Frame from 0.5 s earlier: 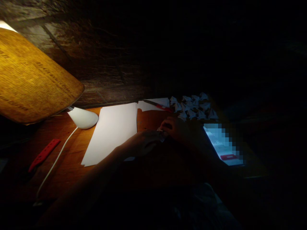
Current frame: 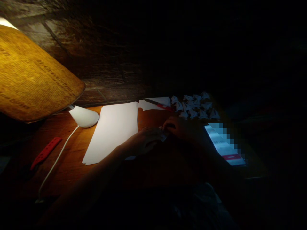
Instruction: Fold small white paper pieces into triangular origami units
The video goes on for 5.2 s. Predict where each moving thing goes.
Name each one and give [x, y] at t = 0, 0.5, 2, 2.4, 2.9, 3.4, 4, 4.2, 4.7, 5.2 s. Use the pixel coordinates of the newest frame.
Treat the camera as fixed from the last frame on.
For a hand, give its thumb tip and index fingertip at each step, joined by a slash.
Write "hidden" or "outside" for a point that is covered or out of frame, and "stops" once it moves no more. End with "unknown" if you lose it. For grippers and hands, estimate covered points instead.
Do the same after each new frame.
right hand: [166, 128]/[162, 129] [164, 127]/[163, 129] [162, 127]/[164, 128] [162, 128]/[165, 122] stops

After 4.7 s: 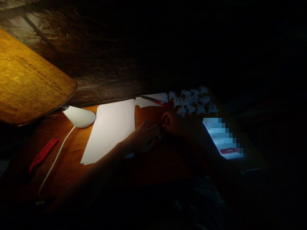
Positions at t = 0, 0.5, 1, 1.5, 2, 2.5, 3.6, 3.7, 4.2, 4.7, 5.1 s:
small folded white paper: [160, 133] [160, 133] [156, 132] [157, 129] [151, 124] [148, 128] [151, 124] [151, 124] [150, 126] [149, 125] [147, 127]
left hand: [153, 140]/[159, 138] [153, 140]/[160, 137] [152, 139]/[161, 137] [154, 140]/[161, 137] [152, 127]/[150, 129] [152, 125]/[147, 129] [151, 123]/[144, 129] [150, 123]/[142, 130] [151, 126]/[140, 130] [152, 128]/[145, 129] [152, 128]/[145, 132]
right hand: [165, 126]/[162, 120] [165, 126]/[161, 121] [160, 126]/[160, 125] [162, 126]/[160, 122] [156, 120]/[154, 116] [152, 126]/[156, 129] [152, 121]/[160, 125] [152, 122]/[160, 126] [150, 124]/[158, 128] [150, 123]/[157, 127] [149, 124]/[154, 128]

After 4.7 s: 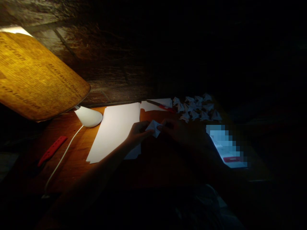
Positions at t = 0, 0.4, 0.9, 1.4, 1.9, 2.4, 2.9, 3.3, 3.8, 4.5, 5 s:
left hand: [157, 131]/[150, 132] [157, 131]/[149, 135] [157, 134]/[149, 137] [159, 135]/[152, 138] [155, 128]/[149, 132] [153, 127]/[144, 132] [155, 128]/[145, 133] [147, 118]/[146, 123] [152, 124]/[146, 123] [151, 132]/[155, 123] [155, 135]/[156, 132]
right hand: [155, 126]/[161, 131] [155, 128]/[159, 131] [154, 130]/[158, 133] [155, 131]/[161, 134] [156, 129]/[160, 130] [154, 134]/[159, 132] [156, 126]/[161, 130] [163, 126]/[162, 124] [162, 122]/[162, 120] [160, 132]/[156, 127] [160, 134]/[156, 133]

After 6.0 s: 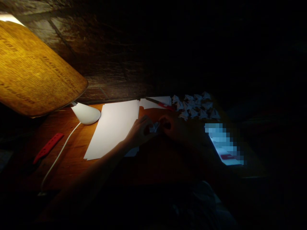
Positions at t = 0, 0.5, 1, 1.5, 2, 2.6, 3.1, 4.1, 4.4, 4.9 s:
left hand: [156, 133]/[152, 128] [154, 132]/[156, 133] [153, 133]/[159, 133] [153, 132]/[159, 131] [153, 132]/[157, 132] [154, 132]/[159, 134] [153, 132]/[158, 135] [154, 133]/[158, 134] [154, 133]/[157, 134] [154, 133]/[159, 133]

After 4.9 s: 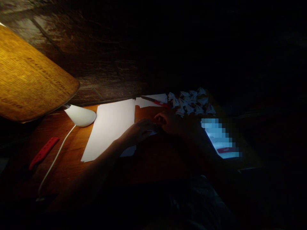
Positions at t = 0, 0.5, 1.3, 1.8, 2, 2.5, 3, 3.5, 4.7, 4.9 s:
right hand: [159, 123]/[155, 120] [158, 124]/[155, 121] [157, 125]/[155, 121] [155, 125]/[153, 122] [156, 126]/[154, 124] stops

